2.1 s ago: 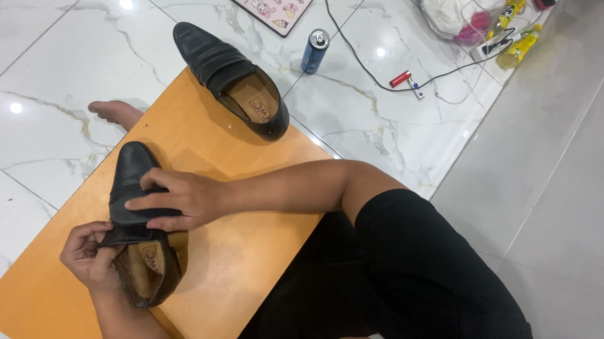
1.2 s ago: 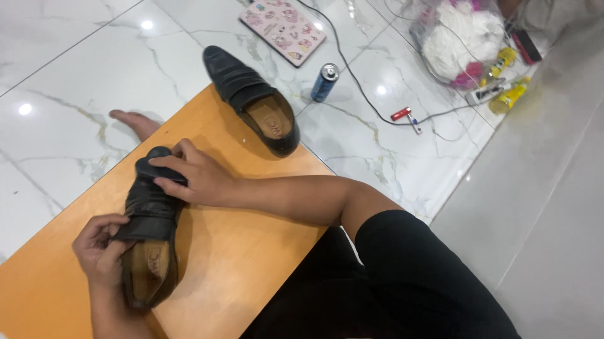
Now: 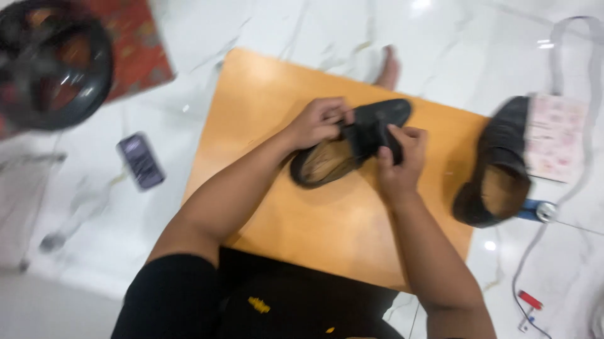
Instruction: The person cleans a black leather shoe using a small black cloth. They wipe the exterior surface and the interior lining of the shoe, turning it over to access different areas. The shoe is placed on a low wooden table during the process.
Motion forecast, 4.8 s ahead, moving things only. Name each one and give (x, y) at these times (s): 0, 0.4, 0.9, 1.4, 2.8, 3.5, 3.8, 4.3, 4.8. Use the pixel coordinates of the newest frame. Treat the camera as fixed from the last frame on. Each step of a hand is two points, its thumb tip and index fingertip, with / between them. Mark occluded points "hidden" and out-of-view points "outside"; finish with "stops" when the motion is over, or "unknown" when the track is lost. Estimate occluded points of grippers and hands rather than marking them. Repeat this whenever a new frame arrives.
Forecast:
small black polishing pad: (391, 143) (394, 143) (409, 128) (382, 144) (396, 137) (395, 131) (378, 153) (398, 129) (401, 133)
right hand: (380, 147)/(388, 127) (389, 148)/(392, 122) (400, 130)/(411, 109) (371, 153)/(384, 124) (384, 146)/(392, 121) (390, 142)/(397, 117) (366, 168)/(375, 133) (386, 139)/(400, 113) (388, 144)/(405, 115)

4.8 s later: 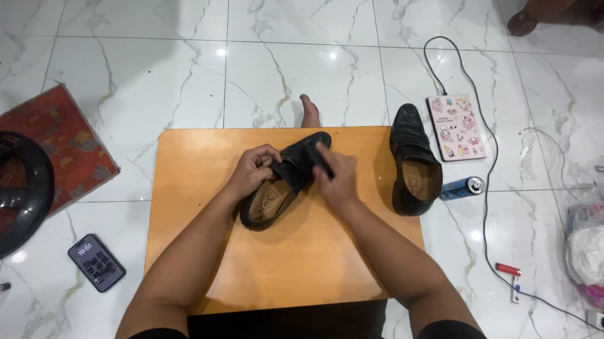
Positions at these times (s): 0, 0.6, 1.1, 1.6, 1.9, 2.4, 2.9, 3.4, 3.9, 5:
small black polishing pad: (319, 159) (315, 159) (324, 153) (310, 179) (317, 166) (314, 177) (312, 171) (324, 153) (322, 151) (303, 170)
right hand: (313, 170)/(316, 145) (307, 171)/(313, 145) (317, 161)/(322, 139) (303, 197)/(305, 167) (308, 180)/(312, 153) (312, 194)/(308, 164) (306, 183)/(307, 155) (320, 160)/(323, 140) (319, 159)/(321, 137) (298, 181)/(299, 159)

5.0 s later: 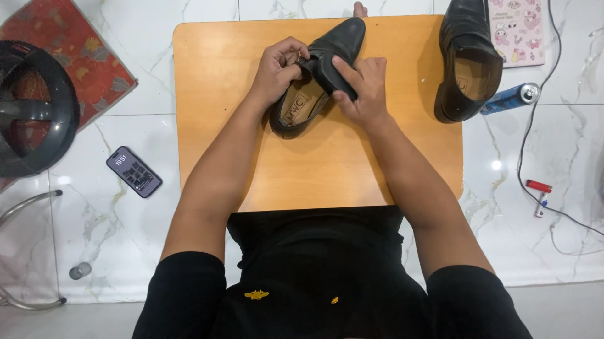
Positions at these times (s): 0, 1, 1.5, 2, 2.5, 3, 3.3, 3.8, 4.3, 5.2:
small black polishing pad: (337, 76) (354, 63) (369, 42) (371, 43) (338, 87) (352, 58) (361, 54) (375, 42) (386, 40) (366, 42)
left hand: (298, 70)/(307, 59) (297, 80)/(306, 63) stops
right hand: (330, 91)/(332, 60) (347, 73)/(352, 43) (363, 50)/(370, 21) (363, 56)/(371, 22) (330, 111)/(330, 69) (341, 74)/(355, 33) (350, 67)/(360, 35) (375, 46)/(375, 29) (393, 44)/(383, 31) (358, 52)/(367, 15)

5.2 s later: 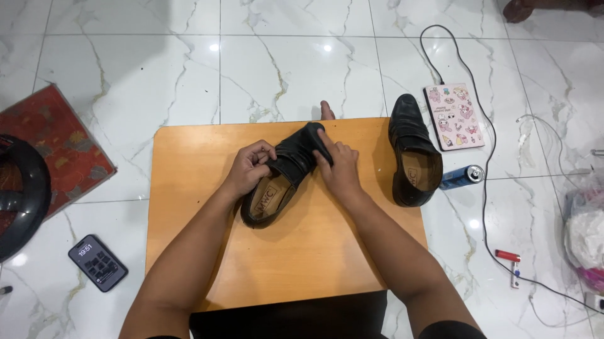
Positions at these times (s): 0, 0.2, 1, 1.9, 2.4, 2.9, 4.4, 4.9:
small black polishing pad: (319, 142) (299, 173) (304, 164) (304, 158) (317, 140) (313, 155) (311, 157) (311, 149)
right hand: (314, 148)/(317, 125) (293, 186)/(293, 161) (297, 175)/(299, 149) (300, 171)/(302, 145) (316, 150)/(317, 126) (307, 166)/(309, 140) (306, 168)/(307, 144) (309, 160)/(311, 136)

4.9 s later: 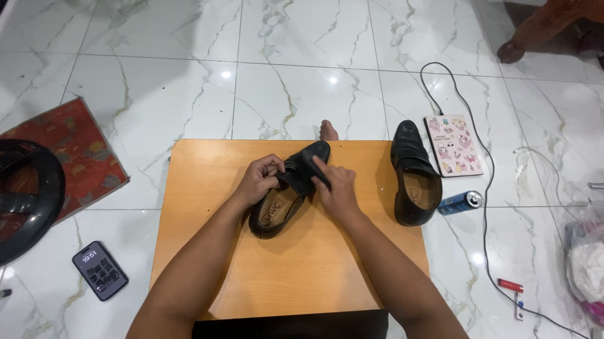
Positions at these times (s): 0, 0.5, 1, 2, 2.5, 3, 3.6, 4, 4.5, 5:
small black polishing pad: (316, 169) (325, 161) (309, 178) (323, 160) (309, 180) (322, 161) (313, 164) (317, 160) (322, 154) (307, 177)
right hand: (313, 179)/(316, 156) (322, 170)/(324, 147) (305, 188)/(305, 165) (320, 171)/(323, 148) (306, 191)/(306, 167) (320, 171)/(324, 149) (311, 175)/(311, 152) (314, 170)/(317, 149) (320, 163)/(321, 142) (304, 187)/(304, 165)

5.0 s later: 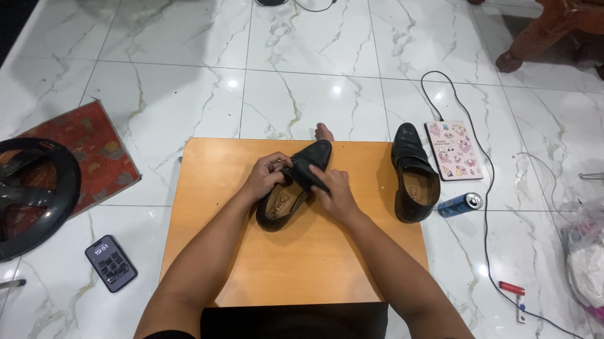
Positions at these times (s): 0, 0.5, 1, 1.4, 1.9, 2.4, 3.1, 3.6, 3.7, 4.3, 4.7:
small black polishing pad: (312, 177) (323, 160) (324, 168) (314, 175) (323, 160) (326, 161) (326, 157) (324, 160) (313, 176) (323, 161) (325, 159)
right hand: (310, 187)/(309, 165) (322, 168)/(324, 148) (319, 179)/(321, 159) (311, 185)/(311, 164) (321, 170)/(323, 149) (324, 170)/(326, 149) (323, 167)/(325, 146) (323, 169)/(324, 148) (311, 189)/(310, 167) (322, 170)/(323, 151) (325, 168)/(326, 148)

